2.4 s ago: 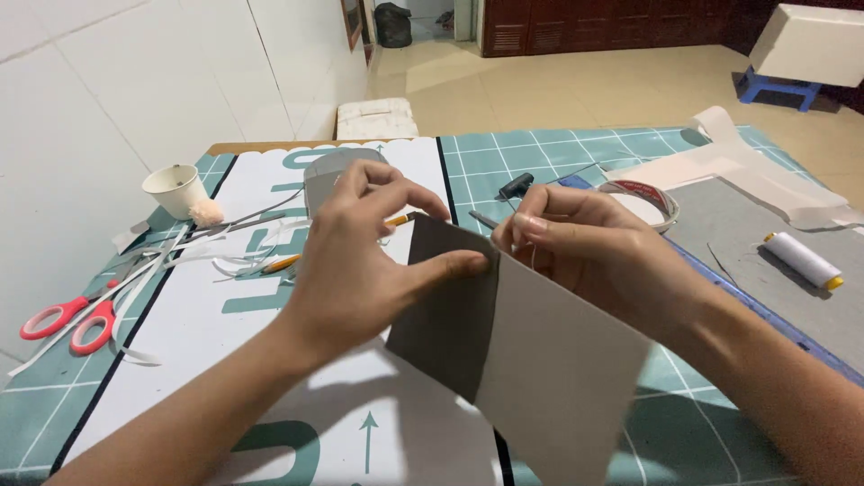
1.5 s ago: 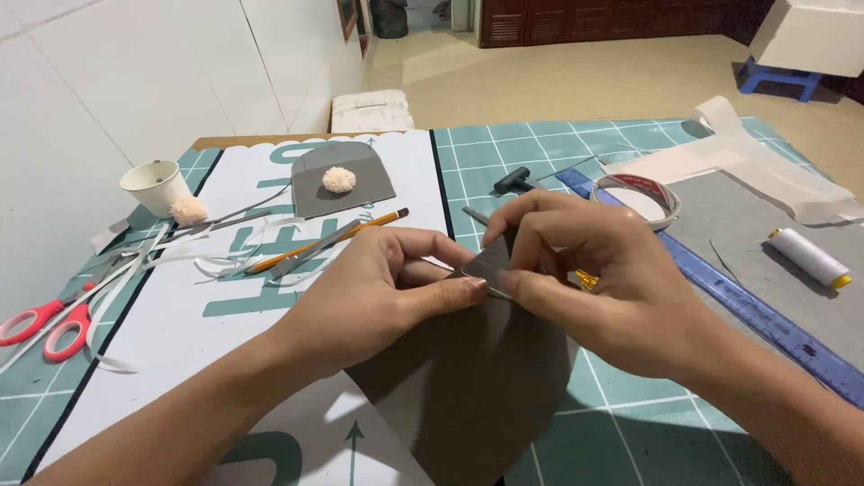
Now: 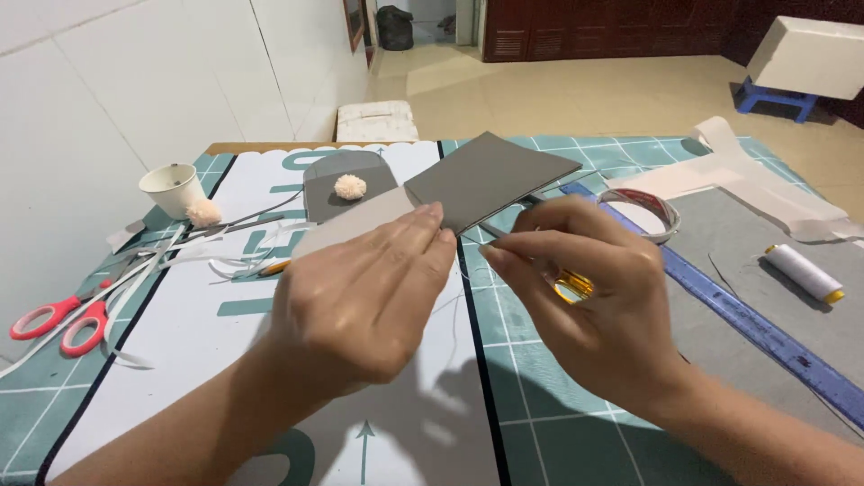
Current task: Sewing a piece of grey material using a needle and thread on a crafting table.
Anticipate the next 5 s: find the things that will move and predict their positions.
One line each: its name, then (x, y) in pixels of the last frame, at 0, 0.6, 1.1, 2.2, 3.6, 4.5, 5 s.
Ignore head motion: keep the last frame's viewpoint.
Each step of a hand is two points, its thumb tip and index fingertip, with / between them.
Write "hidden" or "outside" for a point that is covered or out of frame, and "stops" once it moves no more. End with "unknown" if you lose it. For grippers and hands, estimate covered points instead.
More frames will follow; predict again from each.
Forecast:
two-tone grey fabric piece: (432, 209) (422, 208) (418, 209) (429, 221) (494, 226) (481, 332) (475, 291)
left hand: (435, 249)/(444, 239) (445, 277)/(455, 253) (442, 283)/(457, 258) (457, 292)/(466, 267) (462, 261)/(473, 254) (457, 265)/(449, 255) (457, 247)/(461, 231)
right hand: (494, 253)/(493, 257) (491, 260)/(472, 268) (491, 262)/(475, 274) (486, 264)/(490, 287) (489, 249)/(501, 287) (530, 199)/(511, 200) (496, 239)/(506, 206)

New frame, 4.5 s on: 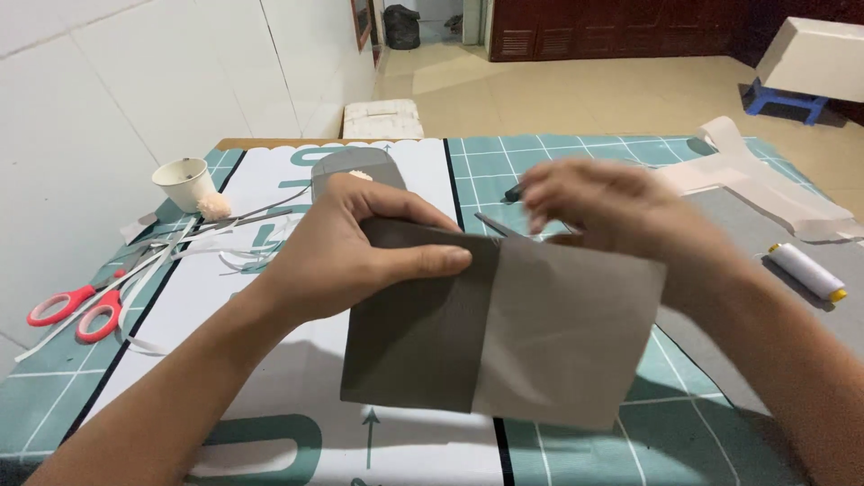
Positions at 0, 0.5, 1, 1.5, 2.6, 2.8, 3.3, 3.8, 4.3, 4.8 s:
two-tone grey fabric piece: (489, 324) (483, 284) (502, 318) (462, 261) (382, 187) (365, 174) (378, 180) (488, 289) (494, 301) (490, 296)
sewing needle with white thread: hidden (493, 231) (500, 248) (492, 262) (479, 326) (485, 328) (493, 280) (504, 220) (499, 225) (497, 227)
left hand: (467, 258)/(459, 248) (466, 241)/(470, 224) (477, 249)/(471, 251) (434, 201)/(425, 204) (347, 136)/(344, 128) (326, 121)/(322, 118) (340, 129)/(335, 122) (465, 223)/(465, 220) (471, 232)/(471, 227) (467, 229)/(470, 226)
right hand: (539, 195)/(519, 196) (504, 234)/(515, 201) (522, 283)/(507, 268) (535, 303)/(528, 308) (489, 324)/(480, 343) (503, 322)/(492, 343) (522, 296)/(500, 325) (521, 229)/(522, 231) (519, 237)/(521, 243) (515, 241)/(519, 253)

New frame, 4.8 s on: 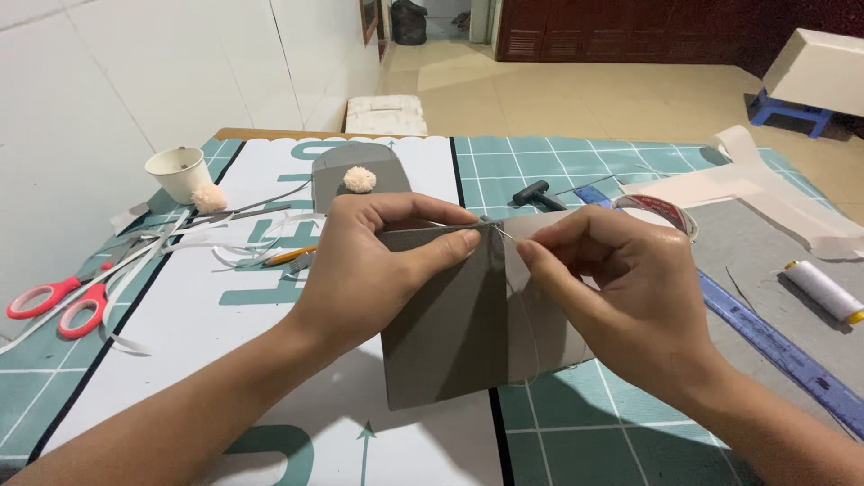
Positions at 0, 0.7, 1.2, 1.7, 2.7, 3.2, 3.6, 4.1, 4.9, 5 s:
two-tone grey fabric piece: (497, 306) (491, 298) (502, 236) (498, 241) (498, 261) (469, 268) (467, 292) (456, 315) (446, 348) (452, 341)
sewing needle with white thread: (506, 234) (503, 242) (508, 250) hidden hidden hidden (717, 119) (689, 129) (525, 210) (497, 223)
left hand: (475, 235)/(478, 231) (475, 245)/(485, 239) (477, 276)/(482, 258) (470, 295)/(495, 273) (475, 296)/(470, 302) (436, 260)/(454, 221) (429, 250)/(437, 229) (426, 250)/(431, 227) (465, 273)/(482, 206) (471, 264)/(482, 201)
right hand: (525, 249)/(529, 261) (519, 257)/(519, 285) (528, 260)/(522, 282) (513, 259)/(524, 290) (652, 135)/(640, 174) (677, 141)/(685, 116) (716, 121)/(719, 114) (708, 143)/(698, 139) (514, 220)/(516, 239) (503, 233)/(511, 260)

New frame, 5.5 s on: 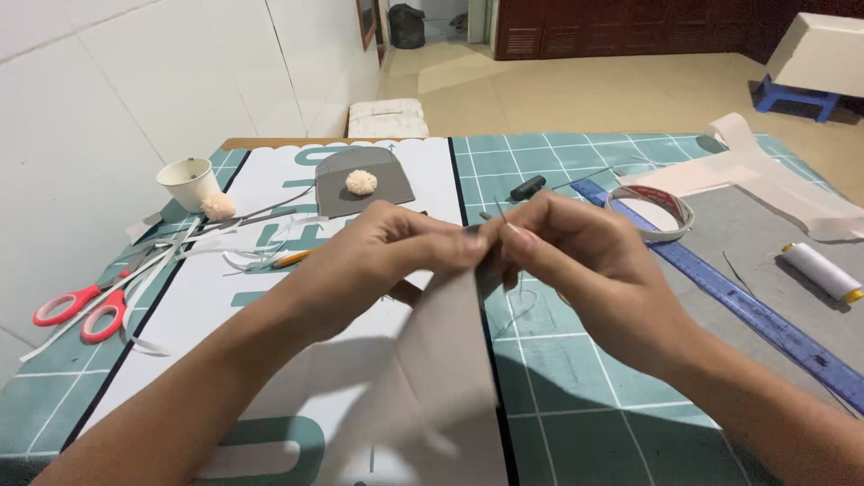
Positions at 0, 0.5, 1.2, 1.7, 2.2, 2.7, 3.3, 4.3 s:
two-tone grey fabric piece: (439, 337) (439, 373) (452, 354) (459, 345) (440, 209) (414, 212) (414, 216) (478, 224)
sewing needle with white thread: (501, 212) (466, 266) (484, 269) (485, 266) (492, 236) (488, 248) (486, 249) (478, 238)
left hand: (483, 243)/(493, 283) (449, 289)/(518, 280) (468, 281)/(460, 279) (472, 275)/(464, 274) (457, 254)/(455, 240) (454, 283)/(461, 249) (458, 278)/(465, 256) (466, 256)/(464, 237)
right hand: (511, 238)/(494, 260) (489, 283)/(491, 292) (498, 275)/(523, 303) (501, 274)/(518, 304) (519, 230)/(521, 242) (503, 257)/(508, 310) (497, 262)/(510, 308) (491, 256)/(473, 278)

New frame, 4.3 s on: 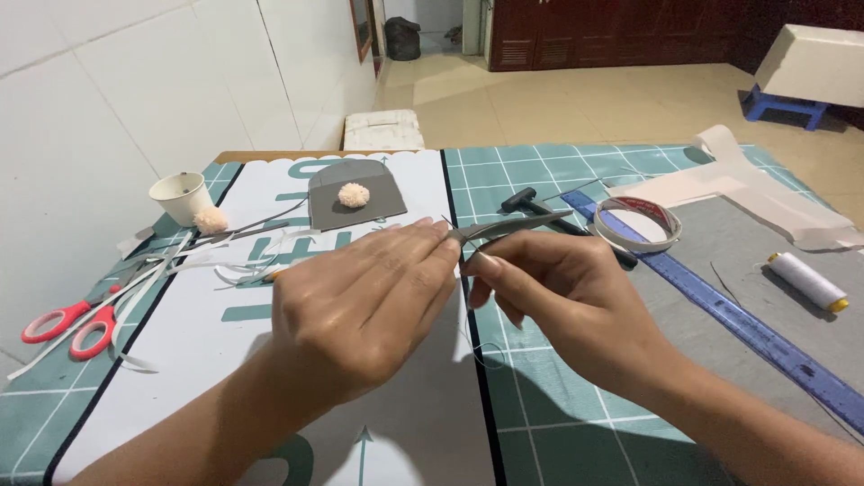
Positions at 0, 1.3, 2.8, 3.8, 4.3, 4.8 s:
two-tone grey fabric piece: (466, 234) (475, 303) (487, 331) (486, 339) (475, 342) (475, 340)
sewing needle with white thread: (467, 247) hidden (482, 260) (480, 267) (489, 254) (488, 253)
left hand: (454, 265)/(452, 246) (447, 244)/(446, 246) (452, 258)/(457, 272) (445, 254)/(456, 281) (386, 203)/(472, 261) (384, 202)/(471, 259)
right hand: (480, 264)/(464, 286) (497, 233)/(490, 191) (506, 270)/(502, 272) (492, 278)/(489, 285) (499, 263)/(499, 272) (499, 263)/(498, 272)

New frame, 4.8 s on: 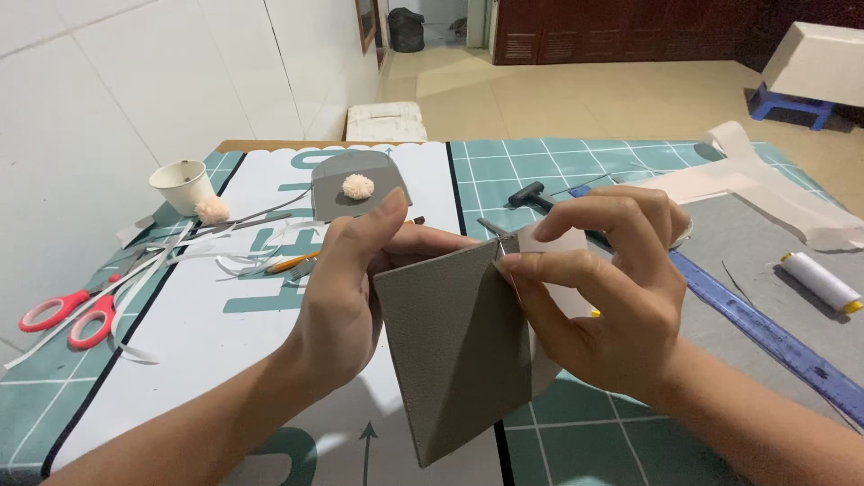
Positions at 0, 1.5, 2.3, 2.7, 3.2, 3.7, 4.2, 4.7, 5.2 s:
two-tone grey fabric piece: (486, 337) (462, 267) (380, 191) (392, 190) (501, 301) (507, 314) stops
sewing needle with white thread: (501, 248) (482, 305) (484, 315) (493, 286) (509, 235) (520, 233) (520, 238) (515, 243) (513, 244)
left hand: (395, 194)/(482, 254) (433, 201)/(432, 201) (335, 145)/(330, 143) (346, 146)/(346, 146) (475, 232)/(475, 229) (487, 245)/(486, 241) (486, 244)/(485, 242) (492, 260)/(486, 242) (493, 259)/(490, 245)
right hand: (512, 258)/(512, 268) (498, 309)/(488, 323) (510, 305)/(495, 330) (515, 300)/(501, 317) (526, 244)/(533, 258) (535, 234)/(543, 257) (532, 246)/(540, 258) (527, 252)/(536, 264) (527, 249)/(538, 266)

